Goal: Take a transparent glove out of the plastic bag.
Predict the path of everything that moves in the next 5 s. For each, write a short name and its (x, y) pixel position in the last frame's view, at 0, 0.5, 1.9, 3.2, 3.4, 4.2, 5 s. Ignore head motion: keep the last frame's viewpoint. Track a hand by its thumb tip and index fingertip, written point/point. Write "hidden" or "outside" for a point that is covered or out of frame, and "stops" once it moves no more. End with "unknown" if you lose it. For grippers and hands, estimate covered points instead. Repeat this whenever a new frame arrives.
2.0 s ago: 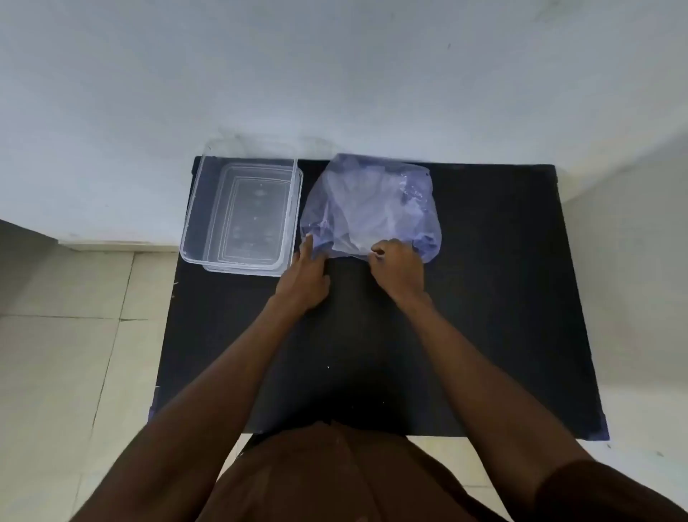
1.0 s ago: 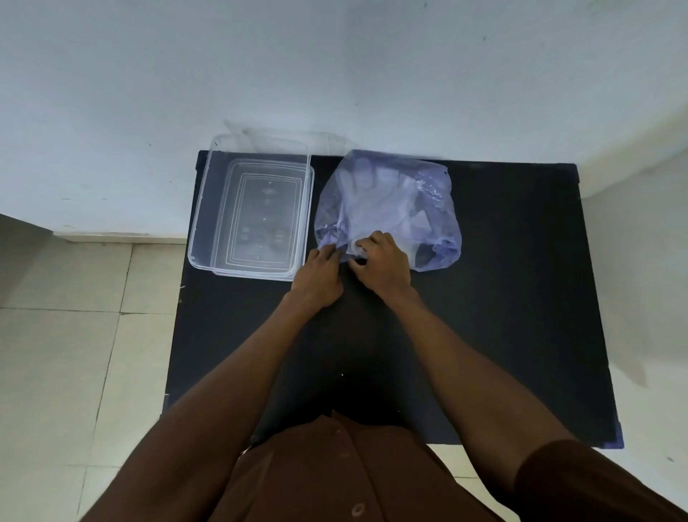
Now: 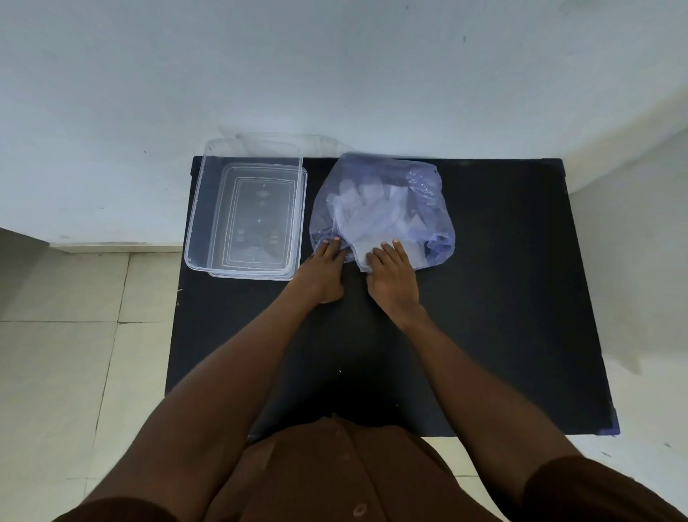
transparent plastic glove: (376, 224) (379, 237) (383, 299) (377, 337) (375, 340) (376, 343) (378, 334)
transparent plastic glove: hidden (375, 239) (377, 297) (369, 324) (369, 325) (366, 326) (362, 330)
left hand: (337, 283)/(345, 242) (335, 284)/(345, 243) (343, 276)/(348, 251) (344, 361)/(339, 348) (340, 361)/(338, 348) (348, 380)/(350, 367) (352, 383)/(351, 374)
right hand: (375, 273)/(373, 261) (376, 282)/(368, 270) (372, 344)/(369, 339) (389, 372)/(391, 357) (393, 370)/(400, 349) (371, 381)/(375, 373) (377, 360)/(377, 364)

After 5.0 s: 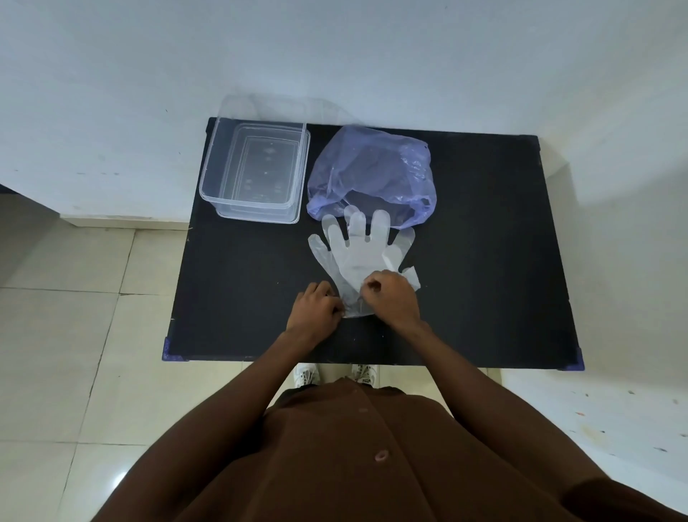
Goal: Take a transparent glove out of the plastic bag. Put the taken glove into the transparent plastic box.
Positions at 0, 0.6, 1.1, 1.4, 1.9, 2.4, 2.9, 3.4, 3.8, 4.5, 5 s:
transparent plastic glove: (367, 257) (365, 256) (355, 231) (357, 237) (355, 265) (361, 270) (375, 266) (315, 220) (253, 145) (259, 156) (259, 159)
left hand: (343, 307)/(342, 304) (356, 240)/(363, 259) (343, 234)/(340, 215) (339, 256)/(336, 237) (338, 276)/(339, 248) (339, 262)/(313, 245) (361, 261)/(362, 239) (302, 214)/(302, 177) (240, 146)/(231, 99) (246, 166)/(245, 141) (246, 163)/(239, 137)
right hand: (366, 286)/(366, 292) (351, 284)/(356, 284) (391, 259)/(390, 254) (401, 243)/(392, 247) (372, 265)/(384, 235) (376, 265)/(380, 242) (403, 245)/(392, 229) (331, 209)/(332, 189) (273, 146)/(277, 120) (261, 168)/(277, 163) (251, 175)/(277, 163)

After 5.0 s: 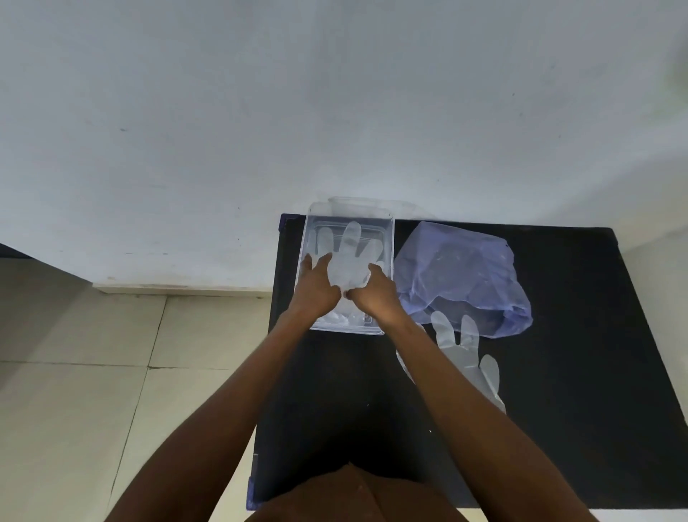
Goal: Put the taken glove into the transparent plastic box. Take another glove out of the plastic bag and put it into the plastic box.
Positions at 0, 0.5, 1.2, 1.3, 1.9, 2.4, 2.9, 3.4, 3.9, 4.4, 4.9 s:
transparent plastic glove: (462, 368) (462, 368) (462, 368) (462, 368) (462, 368) (447, 379) (446, 380) (446, 378) (454, 396) (456, 411) (440, 371)
left hand: (343, 282)/(331, 252) (334, 295)/(334, 272) (340, 275)/(334, 262) (344, 271)/(338, 260) (421, 370)/(422, 362) (454, 429)/(437, 423) (456, 424)/(450, 433) (456, 410)/(436, 394) (470, 431)/(463, 401) (458, 428)/(457, 397) (453, 382)/(440, 339)
right hand: (341, 289)/(363, 271) (350, 296)/(361, 283) (359, 280)/(370, 264) (373, 277)/(379, 265) (462, 376)/(458, 370) (505, 424)/(508, 418) (506, 414)/(507, 420) (503, 419)/(510, 410) (495, 411)/(490, 391) (493, 425)/(482, 396) (476, 386)/(476, 352)

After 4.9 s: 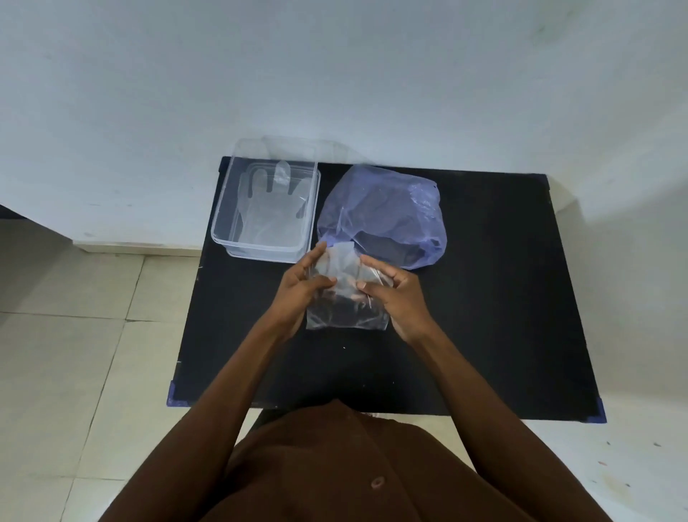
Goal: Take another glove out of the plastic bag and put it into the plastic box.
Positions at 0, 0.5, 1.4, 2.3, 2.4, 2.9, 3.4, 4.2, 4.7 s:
transparent plastic glove: (346, 288) (272, 195) (266, 196) (266, 198) (266, 199) (271, 203) (271, 204) (272, 209) (273, 210)
left hand: (334, 282)/(329, 248) (260, 193)/(252, 154) (256, 211)/(251, 185) (247, 206)/(244, 181) (249, 207)/(249, 184) (249, 218)/(251, 198) (252, 212)/(252, 195) (258, 229)/(266, 218) (253, 226)/(259, 221)
right hand: (357, 287)/(361, 259) (292, 192)/(290, 163) (267, 209)/(286, 193) (263, 207)/(287, 185) (265, 208)/(283, 188) (270, 218)/(297, 205) (279, 212)/(290, 203) (268, 198)/(272, 182) (262, 203)/(244, 182)

